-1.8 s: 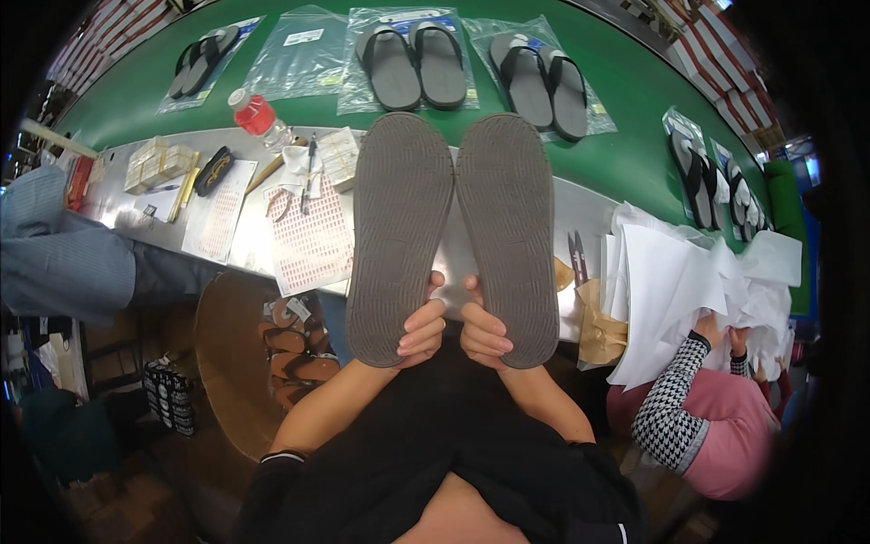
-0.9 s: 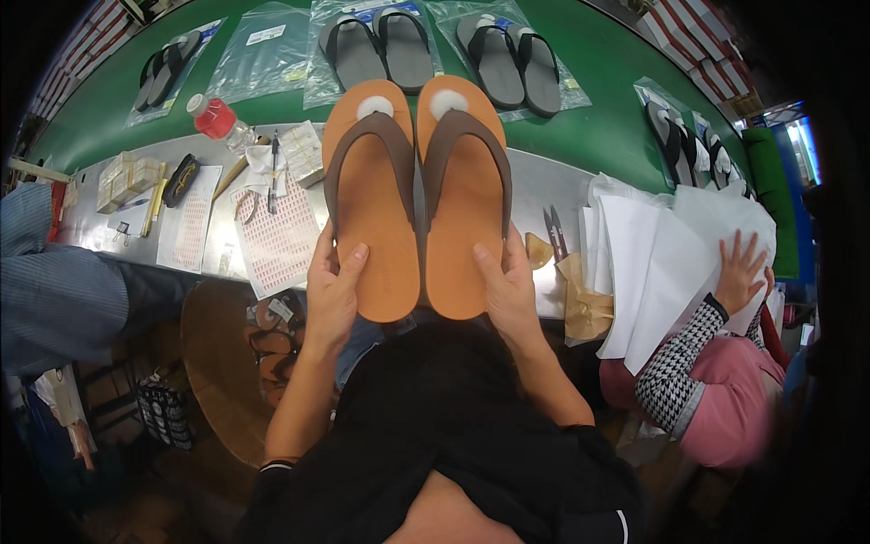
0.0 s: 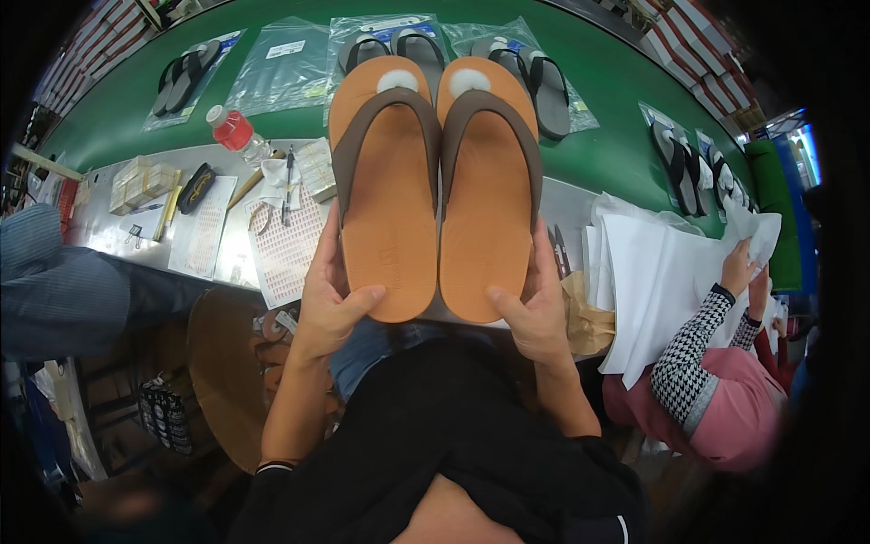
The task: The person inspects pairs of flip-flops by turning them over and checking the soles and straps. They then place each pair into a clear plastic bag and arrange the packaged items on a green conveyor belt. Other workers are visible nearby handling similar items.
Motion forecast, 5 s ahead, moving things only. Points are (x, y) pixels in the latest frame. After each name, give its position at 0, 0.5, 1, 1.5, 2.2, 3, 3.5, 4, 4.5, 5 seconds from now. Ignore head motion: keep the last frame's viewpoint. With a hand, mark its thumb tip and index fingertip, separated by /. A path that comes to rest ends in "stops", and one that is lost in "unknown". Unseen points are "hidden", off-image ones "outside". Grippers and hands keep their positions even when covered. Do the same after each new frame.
orange flip-flop with brown strap: (387, 190) (427, 224) (372, 110) (271, 67) stops
orange flip-flop with brown strap: (487, 190) (488, 215) (414, 86) (316, 57) stops
grey flip-flop with black strap: (170, 84) (170, 84) (170, 84) (170, 84) (180, 95) (142, 50) (327, 131) (407, 230) (410, 239) (406, 227)
grey flip-flop with black strap: (193, 76) (193, 76) (193, 76) (193, 76) (209, 80) (93, 129) (248, 197) (465, 251) (473, 253) (473, 238)
left hand: (384, 289)/(344, 204) (407, 278)/(388, 243) (393, 288)/(398, 271) (185, 136)/(193, 131) (198, 93)/(185, 90) (137, 110)/(147, 101) (315, 193)/(332, 189) (410, 263)/(399, 244) (395, 244)/(377, 222) (391, 248)/(410, 241)
right hand: (494, 290)/(531, 214) (453, 261)/(466, 241) (367, 90)/(373, 87) (362, 115)/(362, 111) (369, 174)/(368, 164) (357, 159)/(359, 153) (481, 228)/(478, 216) (478, 276)/(516, 252) (493, 255)/(485, 250) (484, 256)/(453, 253)

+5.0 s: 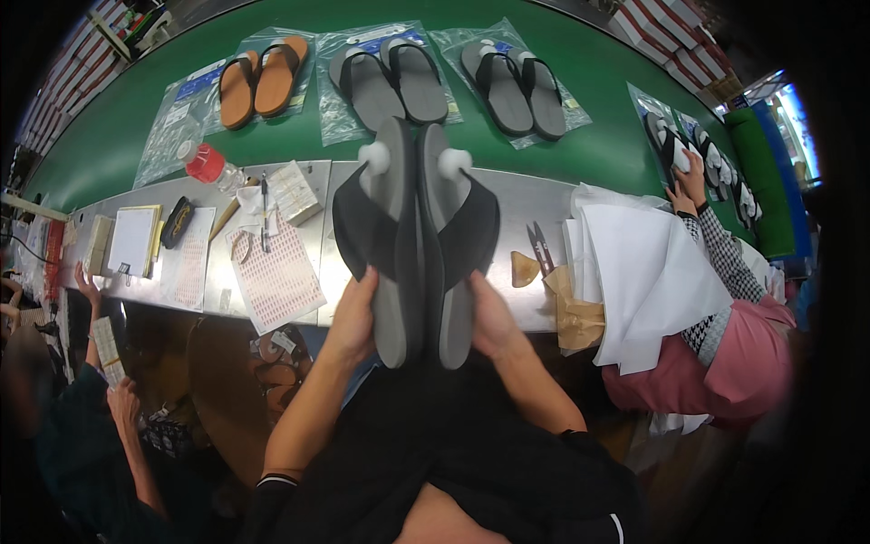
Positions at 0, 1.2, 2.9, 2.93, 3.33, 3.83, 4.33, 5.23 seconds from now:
grey flip-flop with black strap: (385, 242) (350, 193) (346, 214) (351, 212) (326, 206) (327, 204) (377, 225) (372, 238)
grey flip-flop with black strap: (454, 245) (472, 191) (456, 217) (454, 220) (446, 221) (462, 209) (489, 184) (433, 230)
left hand: (372, 265)/(391, 255) (319, 282)/(291, 241) (346, 298)/(301, 215) (344, 294)/(301, 216) (358, 260)/(278, 213) (314, 250)/(271, 213) (314, 268)/(352, 241) (358, 290)/(346, 261)
right hand: (467, 262)/(436, 262) (514, 268)/(531, 219) (481, 279)/(514, 200) (485, 269)/(510, 202) (477, 253)/(486, 212) (468, 257)/(515, 204) (428, 258)/(529, 196) (382, 273)/(419, 235)

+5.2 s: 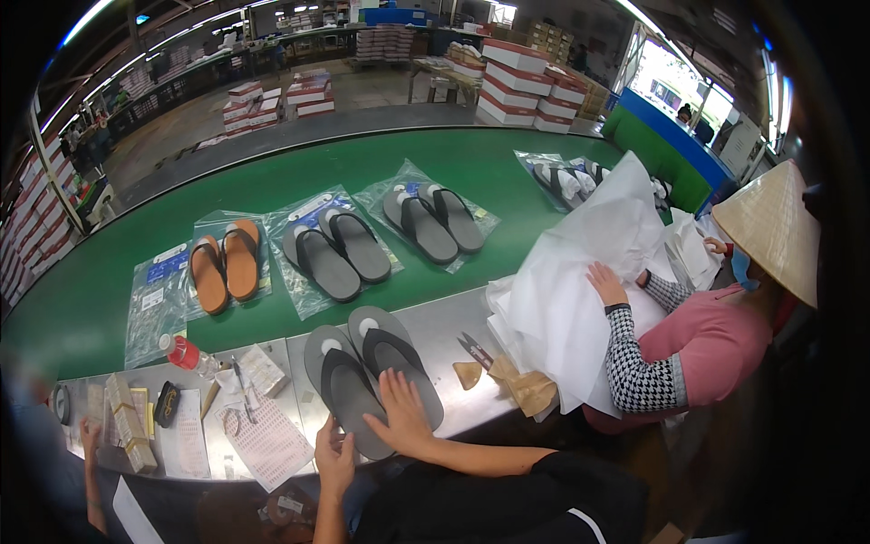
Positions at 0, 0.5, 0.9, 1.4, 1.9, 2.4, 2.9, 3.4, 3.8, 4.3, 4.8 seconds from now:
grey flip-flop with black strap: (347, 390) (401, 296) (394, 255) (234, 270) (148, 320) stops
grey flip-flop with black strap: (396, 367) (372, 326) (332, 308) (242, 243) (177, 284) stops
small white cloth: (235, 388) (235, 388) (235, 388) (235, 388) (235, 388) (235, 388) (237, 377) (207, 440) (248, 495) (290, 530) outside
bundle of white labels: (264, 370) (264, 370) (264, 370) (264, 370) (264, 370) (264, 368) (268, 380) (271, 404) (261, 414) stops
left hand: (350, 435)/(331, 414) (327, 424)/(312, 413) (326, 427)/(313, 417) (326, 425)/(314, 416) (326, 426)/(315, 417) (319, 422)/(308, 413) (238, 390)/(231, 388) (194, 443)/(195, 439) (232, 491)/(234, 488) (277, 529)/(276, 527) outside
right hand: (365, 414)/(385, 374) (395, 320)/(382, 325) (376, 302)/(356, 304) (220, 258)/(222, 262) (187, 302)/(184, 284) (274, 370)/(274, 340) (281, 409)/(273, 359) (284, 431)/(278, 384) (271, 394)/(266, 364) (245, 389)/(248, 387) (177, 345)/(182, 315)

